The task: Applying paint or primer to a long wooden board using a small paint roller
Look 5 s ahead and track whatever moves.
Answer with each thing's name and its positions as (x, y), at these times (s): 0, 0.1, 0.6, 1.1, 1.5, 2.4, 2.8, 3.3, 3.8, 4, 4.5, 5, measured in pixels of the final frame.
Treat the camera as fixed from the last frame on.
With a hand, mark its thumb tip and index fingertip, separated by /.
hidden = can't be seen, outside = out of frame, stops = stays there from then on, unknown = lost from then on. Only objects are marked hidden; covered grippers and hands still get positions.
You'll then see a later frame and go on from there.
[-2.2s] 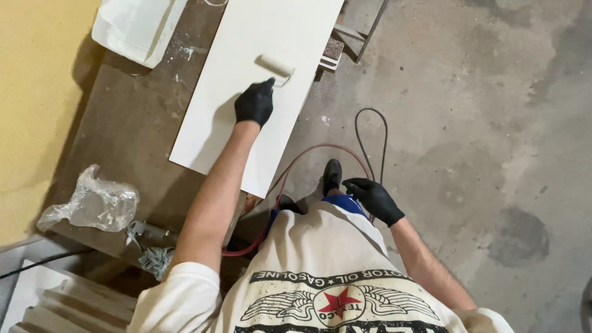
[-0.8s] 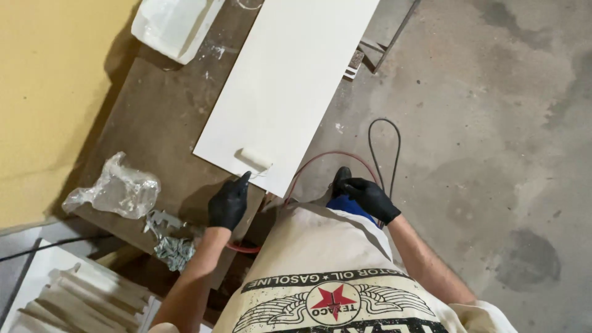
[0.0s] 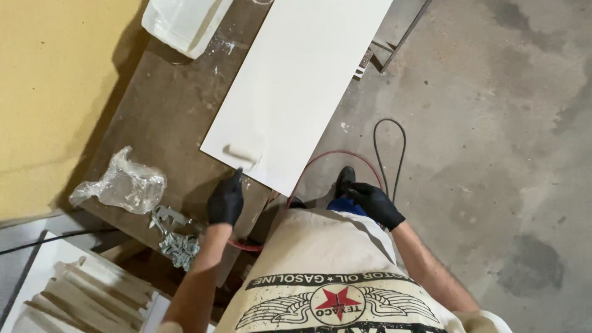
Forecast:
small white paint roller: (244, 157) (239, 162) (251, 92) (246, 66) (216, 156) (220, 141) (244, 87) (261, 161) (286, 178) (258, 164) (275, 174) (279, 179)
left hand: (237, 182)/(240, 167) (235, 185)/(236, 173) (246, 113)/(249, 102) (244, 85)/(245, 75) (212, 175)/(212, 165) (212, 158)/(218, 151) (238, 104)/(241, 97) (260, 195)/(244, 173) (212, 178)/(215, 181) (196, 161)/(200, 168) (172, 144)/(189, 157) (169, 143)/(186, 155)
right hand: (348, 187)/(347, 182) (345, 186)/(345, 180) (357, 189)/(355, 187) (351, 190)/(349, 187) (352, 189)/(350, 186) (344, 189)/(342, 185) (345, 193)/(343, 191) (267, 196)/(269, 189) (302, 195)/(300, 184) (271, 178)/(271, 168) (292, 190)/(287, 180) (299, 196)/(293, 186)

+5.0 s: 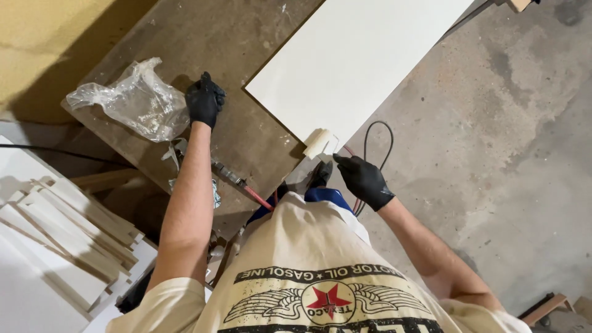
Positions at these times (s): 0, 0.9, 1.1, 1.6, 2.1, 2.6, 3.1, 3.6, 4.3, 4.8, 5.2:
small white paint roller: (322, 145) (254, 87) (312, 142) (329, 152) (328, 155) (329, 158) (326, 158) (270, 103) (293, 119) (274, 111) (248, 97)
left hand: (205, 73)/(221, 92) (205, 75)/(222, 93) (206, 75)/(224, 94) (198, 70)/(215, 89) (197, 71)/(212, 89) (189, 68)/(199, 89) (193, 73)/(201, 90) (206, 73)/(221, 93) (212, 81)/(223, 93) (269, 154)/(260, 129) (234, 126)/(240, 107)
right hand: (338, 167)/(335, 156) (270, 107)/(269, 97) (324, 160)/(321, 147) (347, 171)/(343, 162) (345, 174)/(340, 165) (349, 181)/(342, 167) (343, 178)/(340, 169) (287, 127)/(286, 112) (310, 145)/(307, 139) (259, 142)/(255, 139) (309, 184)/(301, 177)

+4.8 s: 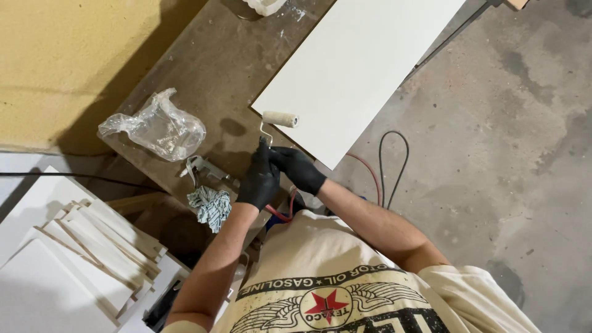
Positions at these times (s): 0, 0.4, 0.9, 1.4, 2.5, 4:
small white paint roller: (277, 123) (254, 113) (271, 81) (304, 48) (270, 107) (322, 77)
left hand: (275, 163)/(265, 140) (242, 140)/(246, 122) (258, 101)/(268, 91) (293, 63)/(295, 60) (256, 130)/(262, 118) (312, 96)/(318, 86)
right hand: (263, 151)/(260, 150) (315, 189)/(307, 183) (338, 179)/(330, 176) (350, 179)/(342, 176) (368, 172)/(361, 171) (375, 179)/(371, 173)

